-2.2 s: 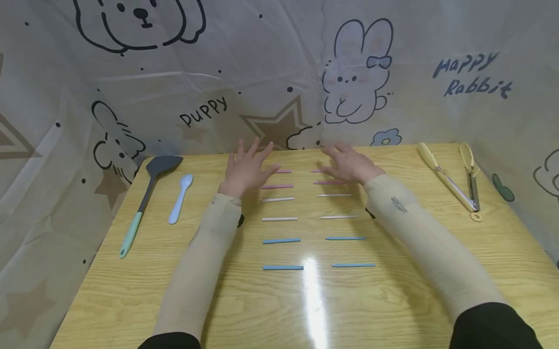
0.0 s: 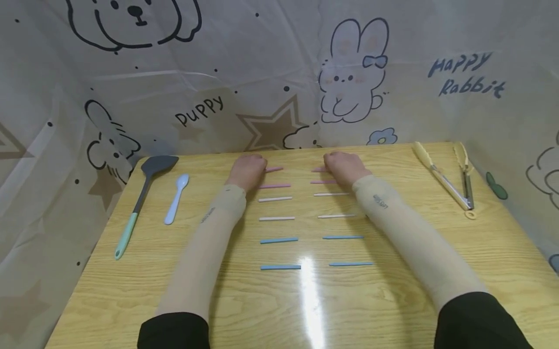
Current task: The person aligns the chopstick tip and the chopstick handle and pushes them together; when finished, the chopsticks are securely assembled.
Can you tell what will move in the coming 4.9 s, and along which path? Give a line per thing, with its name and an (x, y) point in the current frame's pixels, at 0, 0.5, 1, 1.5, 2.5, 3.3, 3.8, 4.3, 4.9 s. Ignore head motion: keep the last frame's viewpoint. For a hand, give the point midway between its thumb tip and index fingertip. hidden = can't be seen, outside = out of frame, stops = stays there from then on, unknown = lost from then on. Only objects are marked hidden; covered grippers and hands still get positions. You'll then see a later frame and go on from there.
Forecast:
pink chopstick handle: (273, 170) (268, 164) (275, 164) (281, 167) (285, 170) (287, 172) (286, 170) (283, 171) (284, 179)
pink chopstick tip: (321, 170) (322, 160) (318, 165) (312, 168) (308, 169) (308, 170) (307, 169) (305, 169) (305, 176)
left hand: (262, 170) (256, 166) (264, 166) (268, 169) (275, 172) (274, 173) (275, 173) (274, 174) (274, 181)
right hand: (327, 170) (328, 162) (321, 167) (315, 169) (315, 171) (315, 169) (314, 167) (313, 169) (314, 174)

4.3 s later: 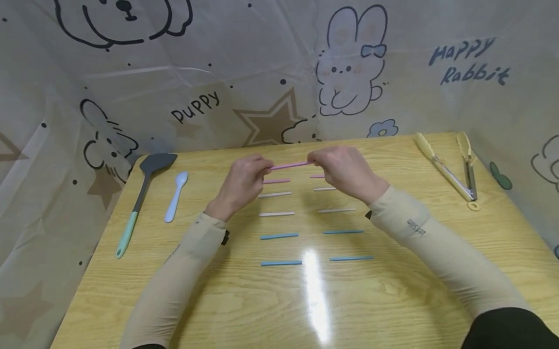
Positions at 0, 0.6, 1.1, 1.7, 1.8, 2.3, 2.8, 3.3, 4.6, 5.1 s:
pink chopstick handle: (281, 167) (281, 174) (287, 180) (276, 178) (266, 178) (218, 206) (208, 212) stops
pink chopstick tip: (303, 164) (303, 171) (298, 175) (286, 167) (278, 160) (228, 172) (214, 183) (212, 186) stops
left hand: (272, 170) (273, 176) (284, 183) (270, 180) (260, 178) (221, 189) (210, 193) (209, 195) (277, 182) (277, 185)
right hand: (312, 163) (312, 169) (305, 174) (295, 171) (298, 169) (314, 172) (320, 174) (321, 173) (319, 177) (319, 181)

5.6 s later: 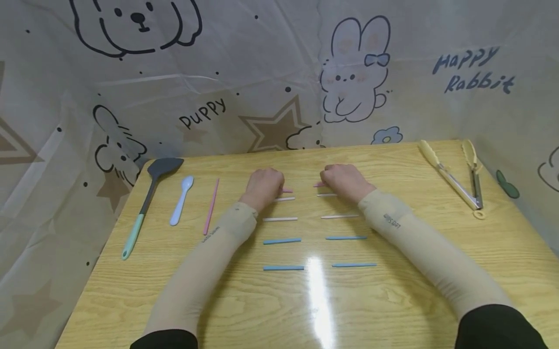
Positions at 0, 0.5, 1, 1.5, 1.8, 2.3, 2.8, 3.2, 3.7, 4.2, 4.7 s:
pink chopstick handle: (286, 191) (283, 180) (280, 179) (278, 183) (283, 183) (287, 184) stops
pink chopstick tip: (321, 185) (317, 176) (316, 178) (309, 180) (309, 181) (306, 183) (305, 184) (306, 186) (305, 186) stops
right hand: (323, 184) (320, 177) (318, 179) (314, 182) (313, 183) (312, 184) (311, 186) (311, 187) (311, 187) stops

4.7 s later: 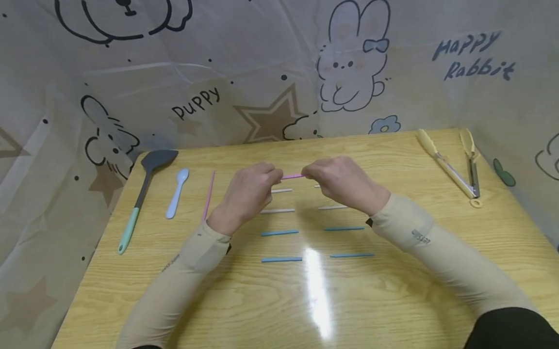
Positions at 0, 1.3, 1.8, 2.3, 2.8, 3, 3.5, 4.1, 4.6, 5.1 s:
pink chopstick handle: (286, 176) (225, 209) (215, 214) (216, 214) (221, 216) (215, 208) stops
pink chopstick tip: (299, 175) (235, 173) (223, 182) stops
left hand: (278, 181) (232, 190) (222, 199) (221, 200) (222, 200) (224, 195) (255, 183) (273, 188) (278, 193) (275, 187)

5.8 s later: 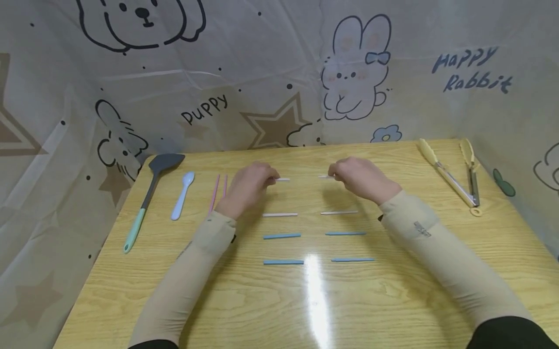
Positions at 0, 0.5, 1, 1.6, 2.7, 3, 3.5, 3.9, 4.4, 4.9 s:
white chopstick handle: (282, 179) (284, 175) (290, 175) (293, 175) (294, 176) (294, 176) (294, 177) (292, 183) (292, 192) (254, 208)
white chopstick tip: (328, 176) (319, 171) (313, 173) (310, 174) (308, 174) (308, 175) (307, 175) (305, 180) (299, 186) (261, 168)
left hand: (276, 180) (278, 176) (284, 177) (286, 178) (287, 178) (286, 178) (285, 178) (286, 187) (295, 192) (259, 188)
right hand: (331, 178) (324, 173) (320, 174) (317, 175) (315, 175) (316, 174) (315, 174) (316, 178) (309, 180) (305, 180)

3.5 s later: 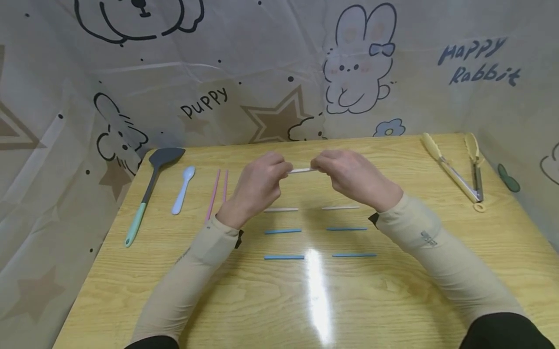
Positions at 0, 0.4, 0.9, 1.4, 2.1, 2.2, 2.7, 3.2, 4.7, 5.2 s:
white chopstick handle: (294, 172) (293, 178) (292, 187) (255, 203) (238, 210) (237, 209) (234, 210) (233, 209) (235, 199) (235, 199)
white chopstick tip: (308, 170) (306, 175) (300, 181) (262, 163) (241, 175) (240, 175) (237, 179) stops
left hand: (286, 172) (287, 182) (295, 187) (259, 183) (238, 193) (237, 192) (237, 193) (236, 192) (286, 208) (284, 209)
right hand: (316, 169) (317, 173) (310, 175) (306, 175) (313, 183) (313, 183) (313, 183) (315, 184) (336, 205) (338, 208)

